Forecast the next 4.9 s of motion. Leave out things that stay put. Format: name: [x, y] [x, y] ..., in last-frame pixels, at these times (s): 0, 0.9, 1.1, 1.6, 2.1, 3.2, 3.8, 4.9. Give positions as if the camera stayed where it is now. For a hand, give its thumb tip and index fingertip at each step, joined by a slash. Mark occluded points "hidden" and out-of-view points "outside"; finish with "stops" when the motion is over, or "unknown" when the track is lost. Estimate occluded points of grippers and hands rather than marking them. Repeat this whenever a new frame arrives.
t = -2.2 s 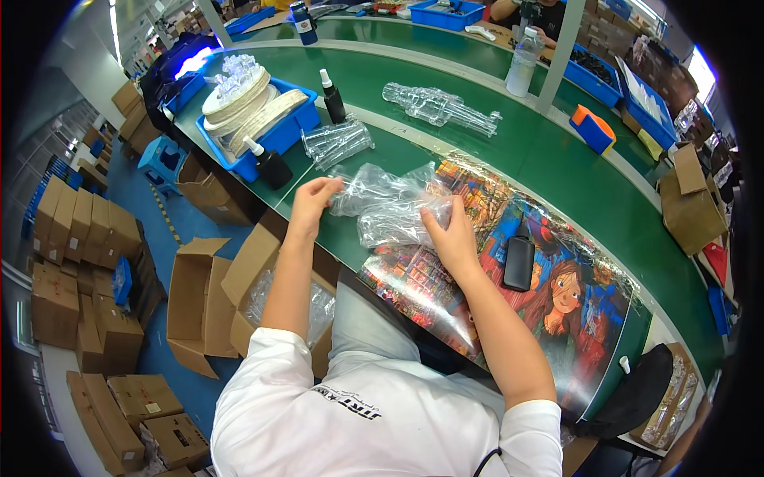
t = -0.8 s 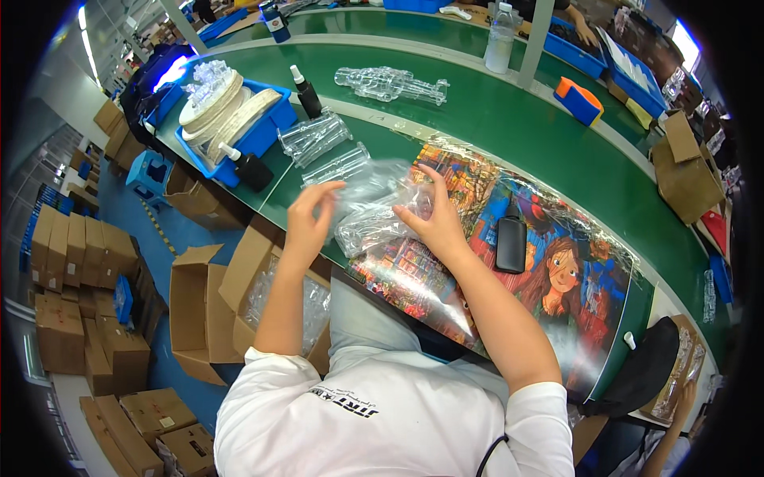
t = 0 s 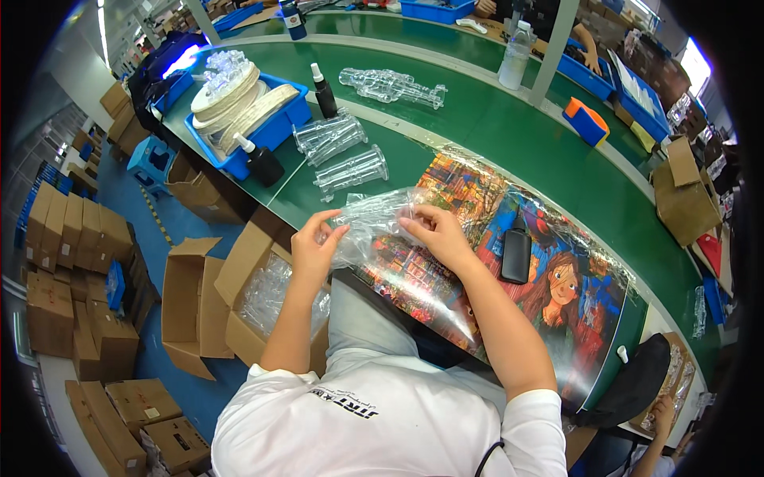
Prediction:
clear plastic tube part: [380, 213] [374, 204] [375, 201] [363, 203] [374, 171] stops
clear plastic bag: [346, 244] [329, 256] [333, 258] [276, 258] hidden hidden hidden hidden
clear plastic bag: [376, 217] [381, 209] [385, 205] [318, 230] [249, 318] hidden hidden hidden
left hand: [346, 230]/[336, 213] [329, 237]/[324, 225] [324, 240]/[317, 226] [273, 243]/[271, 239] [257, 311]/[257, 312] [297, 313]/[297, 324] [294, 321]/[293, 325] [294, 274]/[278, 250]
right hand: [409, 217]/[410, 217] [413, 209]/[411, 204] [416, 210]/[414, 203] [413, 202]/[410, 196] [425, 171]/[430, 154] [445, 183]/[455, 159] [443, 182]/[453, 158] [348, 262]/[353, 253]

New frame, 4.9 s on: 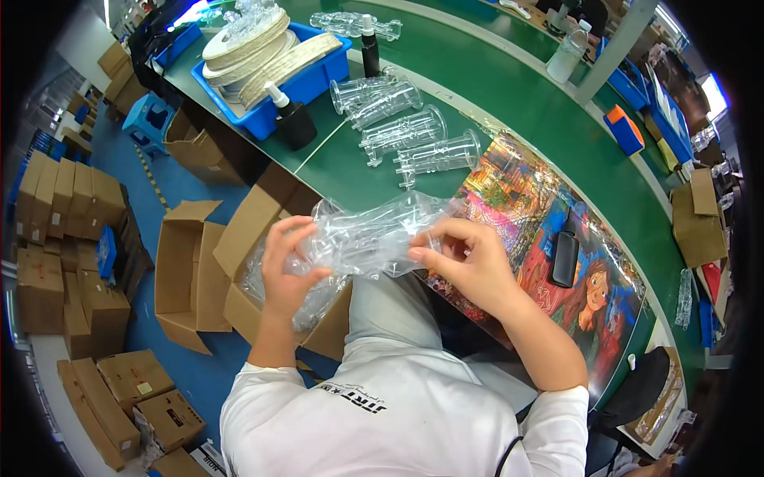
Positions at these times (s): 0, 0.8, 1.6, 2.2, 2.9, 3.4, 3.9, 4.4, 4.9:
clear plastic tube part: [372, 236] [394, 224] [460, 185] stops
clear plastic tube part: hidden hidden hidden hidden [304, 265] [362, 247] [475, 241] [525, 222] [575, 270]
clear plastic bag: [370, 238] [377, 228] [271, 330] [269, 328] hidden hidden hidden hidden hidden
clear plastic bag: hidden hidden hidden hidden [301, 277] [366, 258] [433, 246] [395, 261] [493, 363]
left hand: [334, 262]/[318, 234] [318, 227]/[314, 221] [282, 313]/[284, 304] [285, 315]/[284, 310] [283, 261]/[282, 262] [369, 281]/[361, 258] [395, 259]/[387, 242] [348, 250]/[341, 264] [484, 363]/[481, 317]
right hand: [415, 258]/[419, 247] [461, 226]/[458, 221] [507, 191]/[519, 165] [521, 202]/[529, 182] [412, 268]/[393, 258] [396, 268]/[399, 254] [504, 239]/[503, 234] [543, 188]/[551, 178] [485, 370]/[524, 300]

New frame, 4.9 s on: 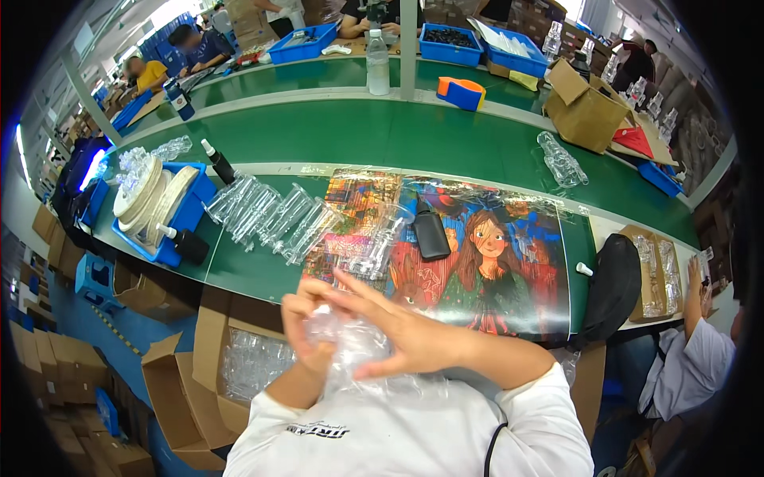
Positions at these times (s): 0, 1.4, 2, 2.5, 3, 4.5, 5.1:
clear plastic tube part: [382, 241] [387, 228] [385, 199] [429, 222] [430, 226] [426, 222] [425, 213]
black glue bottle: [431, 233] [431, 233] [476, 203] [519, 200] [521, 212] stops
left hand: [337, 347]/[321, 315] [386, 243]/[365, 232] [401, 213]/[395, 182] [423, 241]/[435, 217] [428, 250]/[435, 229] [426, 250]/[435, 224] [429, 241]/[432, 214]
right hand: [359, 355]/[340, 287] [471, 248]/[447, 234] [465, 211]/[461, 192] [527, 199]/[512, 181] [518, 212]/[515, 187] stops

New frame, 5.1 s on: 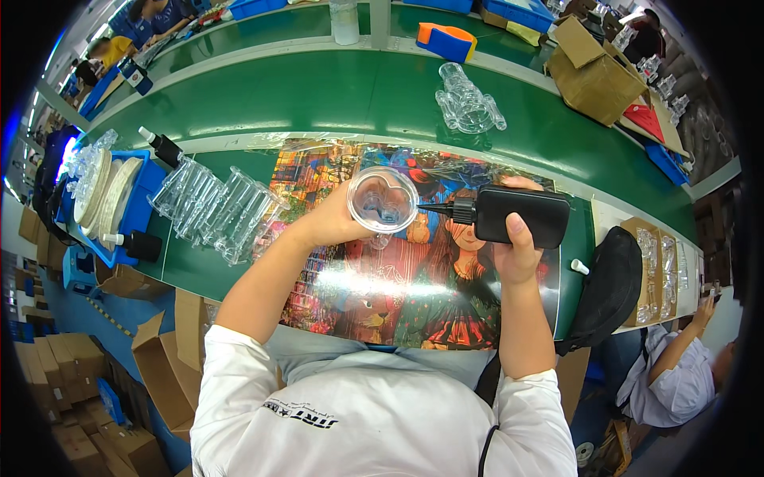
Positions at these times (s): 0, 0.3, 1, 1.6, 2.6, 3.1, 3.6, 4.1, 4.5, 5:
clear plastic tube part: [382, 205] [384, 209] [386, 199] [393, 193] [396, 193] [392, 194] stops
black glue bottle: [513, 216] [514, 215] [514, 223] [513, 227] [517, 225] [513, 228] [511, 233] [509, 232] [508, 235] [506, 238]
left hand: [390, 234]/[395, 199] [389, 238]/[397, 199] [383, 227]/[399, 187] [392, 222]/[405, 180] [400, 228]/[399, 174] [399, 229]/[395, 175] stops
right hand: [509, 218]/[508, 179] [505, 220]/[508, 180] [504, 229]/[513, 187] [497, 229]/[516, 189] [502, 226]/[521, 186] [497, 231]/[514, 191] [494, 238]/[511, 196] [494, 237]/[512, 194] unknown

